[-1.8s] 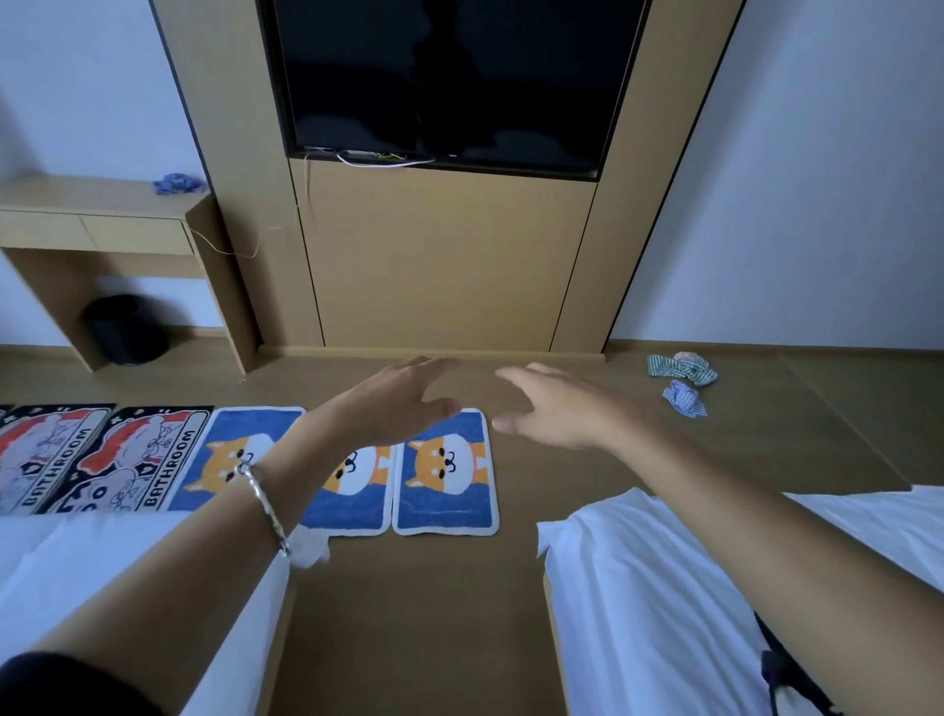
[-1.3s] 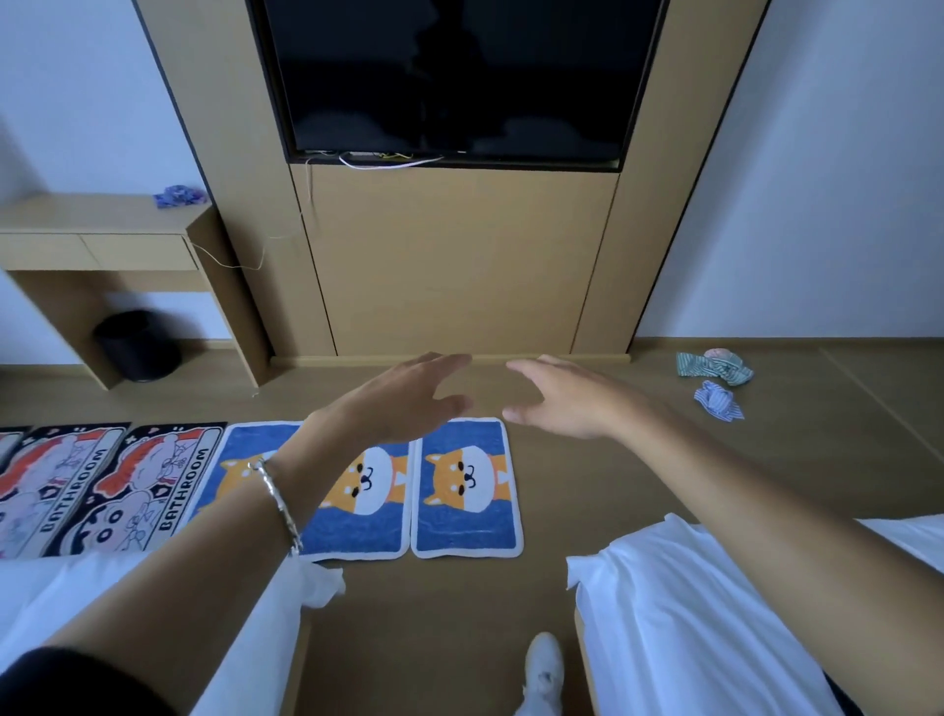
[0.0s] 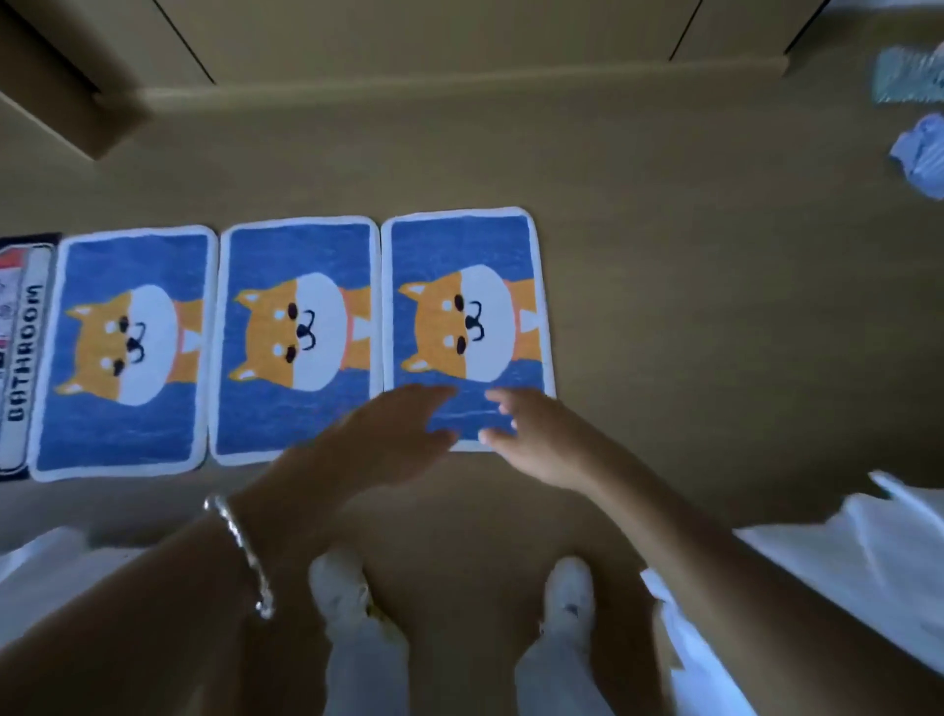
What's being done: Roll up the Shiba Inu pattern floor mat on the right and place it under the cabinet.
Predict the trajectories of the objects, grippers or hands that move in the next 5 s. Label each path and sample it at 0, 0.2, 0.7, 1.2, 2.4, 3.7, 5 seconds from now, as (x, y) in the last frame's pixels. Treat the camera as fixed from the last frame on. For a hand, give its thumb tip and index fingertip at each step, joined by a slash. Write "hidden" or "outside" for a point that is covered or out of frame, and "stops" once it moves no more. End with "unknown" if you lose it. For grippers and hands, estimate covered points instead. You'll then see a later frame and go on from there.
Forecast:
blue Shiba Inu floor mat: (468, 325) (468, 325) (468, 325) (467, 325) (467, 328) (470, 341) (470, 345)
left hand: (458, 423)/(460, 373) (437, 423)/(440, 390) (437, 444)/(435, 423) (455, 454)/(457, 431) (439, 437)/(443, 428) (436, 449)/(446, 423) (445, 438)/(441, 412)
right hand: (479, 424)/(485, 380) (458, 427)/(464, 399) (474, 441)/(477, 423) (483, 447)/(485, 419) (496, 433)/(499, 428) (503, 432)/(499, 419) (509, 427)/(510, 419)

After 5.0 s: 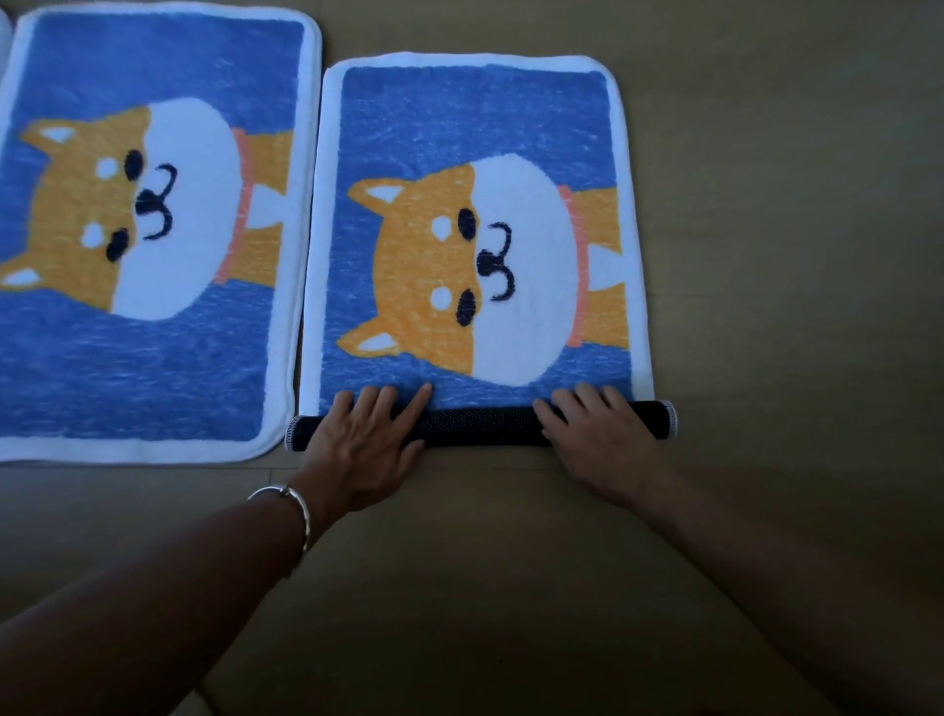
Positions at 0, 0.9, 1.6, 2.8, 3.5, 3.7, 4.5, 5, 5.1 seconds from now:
blue Shiba Inu floor mat: (479, 266) (478, 286) (479, 278) (477, 264) (475, 352) (475, 348) (476, 321) (475, 303) (478, 301)
left hand: (418, 435)/(415, 382) (423, 438)/(450, 408) (427, 488)/(465, 412) (446, 392)/(476, 334) (461, 498)/(466, 435) (469, 483)/(467, 413) (467, 456)/(466, 351) (446, 426)/(461, 324) (447, 411)/(466, 312)
right hand: (555, 422)/(555, 405) (557, 450)/(544, 420) (522, 423)/(517, 398) (529, 389)/(493, 336) (513, 544)/(486, 464) (512, 531)/(488, 445) (495, 510)/(501, 391) (481, 429)/(483, 308) (488, 420)/(493, 307)

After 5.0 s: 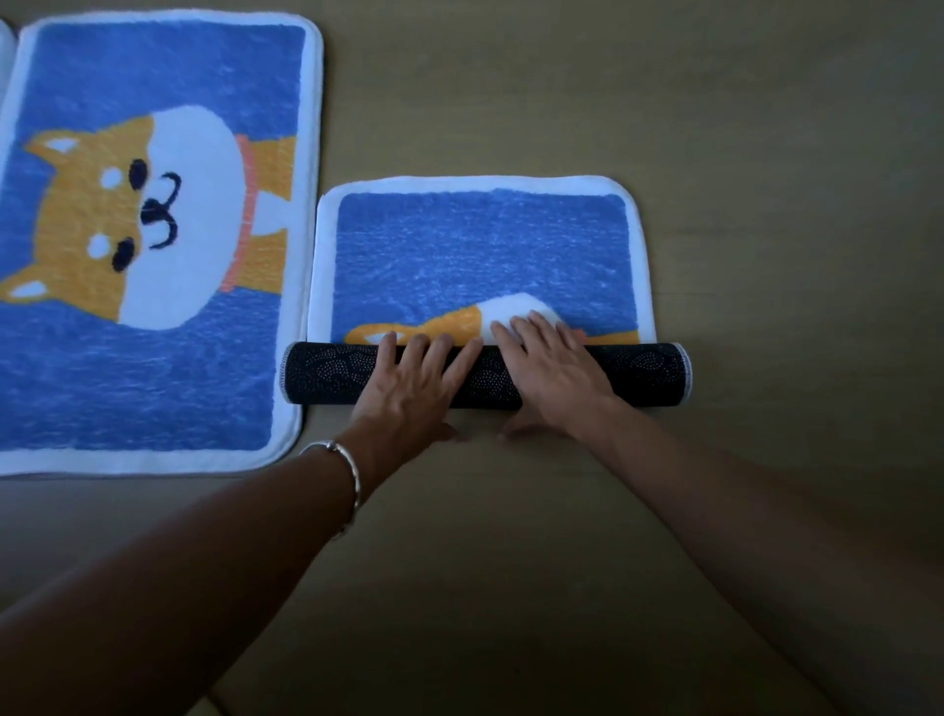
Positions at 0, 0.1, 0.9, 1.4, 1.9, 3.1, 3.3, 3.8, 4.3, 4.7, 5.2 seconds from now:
blue Shiba Inu floor mat: (484, 307) (487, 305) (487, 398) (489, 381) (484, 359) (490, 417) (492, 419) (492, 420) (494, 422) (503, 352) (504, 359)
left hand: (457, 432)/(471, 329) (458, 416)/(475, 317) (453, 494)/(476, 417) (445, 511)/(470, 394) (469, 440)/(482, 313) (470, 473)/(487, 368) (470, 462)/(475, 382) (484, 484)/(485, 356) (466, 475)/(477, 379) (475, 391)/(480, 301) (466, 394)/(471, 313)
right hand: (493, 435)/(492, 312) (499, 425)/(502, 311) (529, 550)/(518, 438) (497, 486)/(494, 358) (546, 431)/(516, 355) (518, 459)/(498, 377) (525, 455)/(502, 391) (521, 460)/(499, 363) (516, 468)/(509, 383) (521, 394)/(518, 306) (530, 411)/(536, 324)

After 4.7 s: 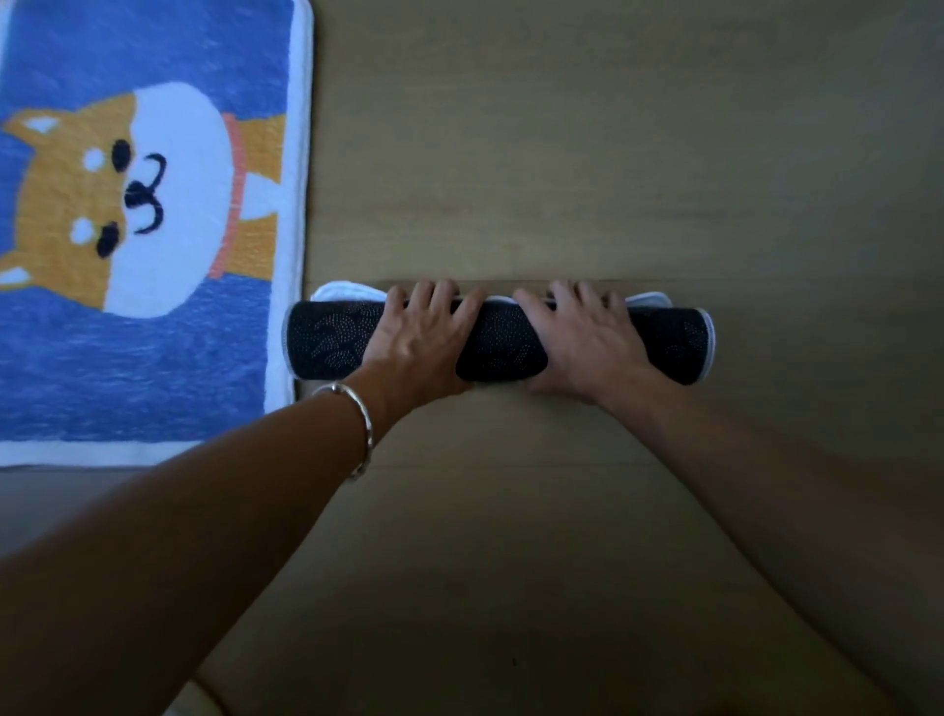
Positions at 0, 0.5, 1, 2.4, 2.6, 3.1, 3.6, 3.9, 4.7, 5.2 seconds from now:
blue Shiba Inu floor mat: (500, 340) (503, 330) (518, 551) hidden hidden hidden hidden hidden hidden hidden
left hand: (471, 379)/(476, 286) (462, 383)/(467, 300) (459, 560)/(475, 460) unknown
right hand: (518, 383)/(515, 292) (528, 400)/(534, 310) (529, 571)/(536, 465) unknown

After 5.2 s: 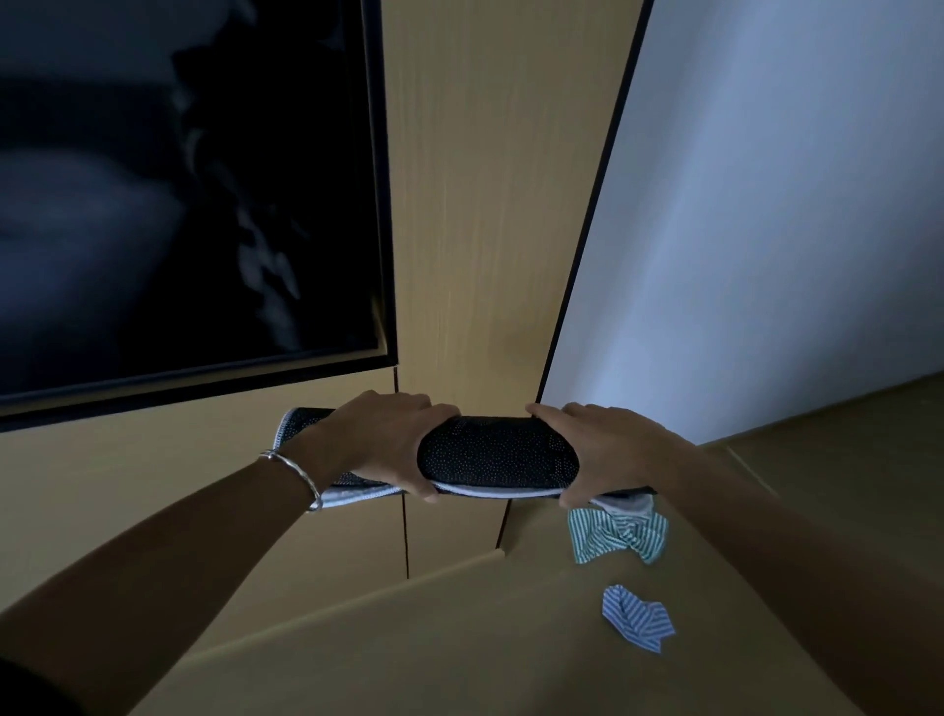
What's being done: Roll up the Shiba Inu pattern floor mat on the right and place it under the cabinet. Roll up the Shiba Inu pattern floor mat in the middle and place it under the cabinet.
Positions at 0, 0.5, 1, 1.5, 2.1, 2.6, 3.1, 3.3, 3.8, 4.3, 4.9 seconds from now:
blue Shiba Inu floor mat: (484, 455) (482, 424) (487, 488) (478, 581) (458, 610) (451, 589) (451, 589) (436, 593) stops
left hand: (446, 498)/(464, 425) (470, 446)/(473, 393) (480, 499)/(471, 449) (466, 583)/(458, 536) (441, 625)/(442, 586) (426, 613)/(431, 583) (434, 616)/(432, 571) (443, 612)/(440, 601) (479, 473)/(482, 469) (533, 355)/(523, 352) (513, 343)/(499, 341)
right hand: (553, 498)/(523, 399) (554, 436)/(522, 367) (551, 478)/(520, 434) (535, 569)/(508, 535) (504, 610)/(484, 581) (490, 589)/(471, 565) (481, 602)/(469, 564) (488, 598)/(486, 583) (510, 479)/(502, 475) (589, 358)/(567, 348) (576, 349)/(544, 338)

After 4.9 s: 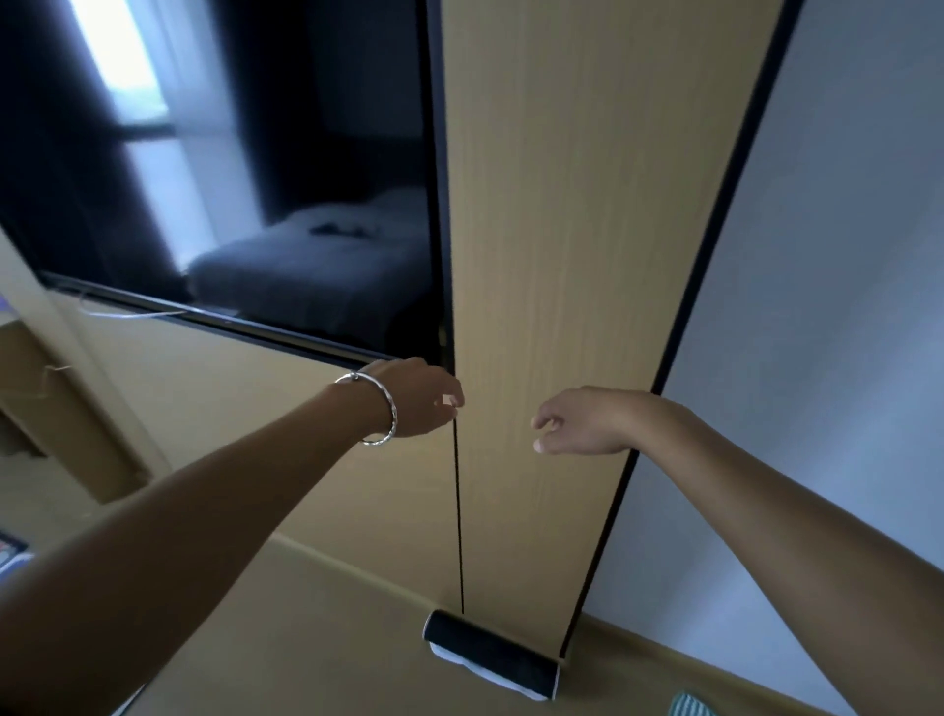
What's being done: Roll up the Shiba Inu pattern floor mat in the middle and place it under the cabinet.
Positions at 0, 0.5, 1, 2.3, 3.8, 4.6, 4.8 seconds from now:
left hand: (458, 407)/(463, 401) (195, 412)/(217, 404) outside outside outside outside outside
right hand: (532, 445)/(529, 422) (277, 411)/(289, 393) outside outside outside outside outside

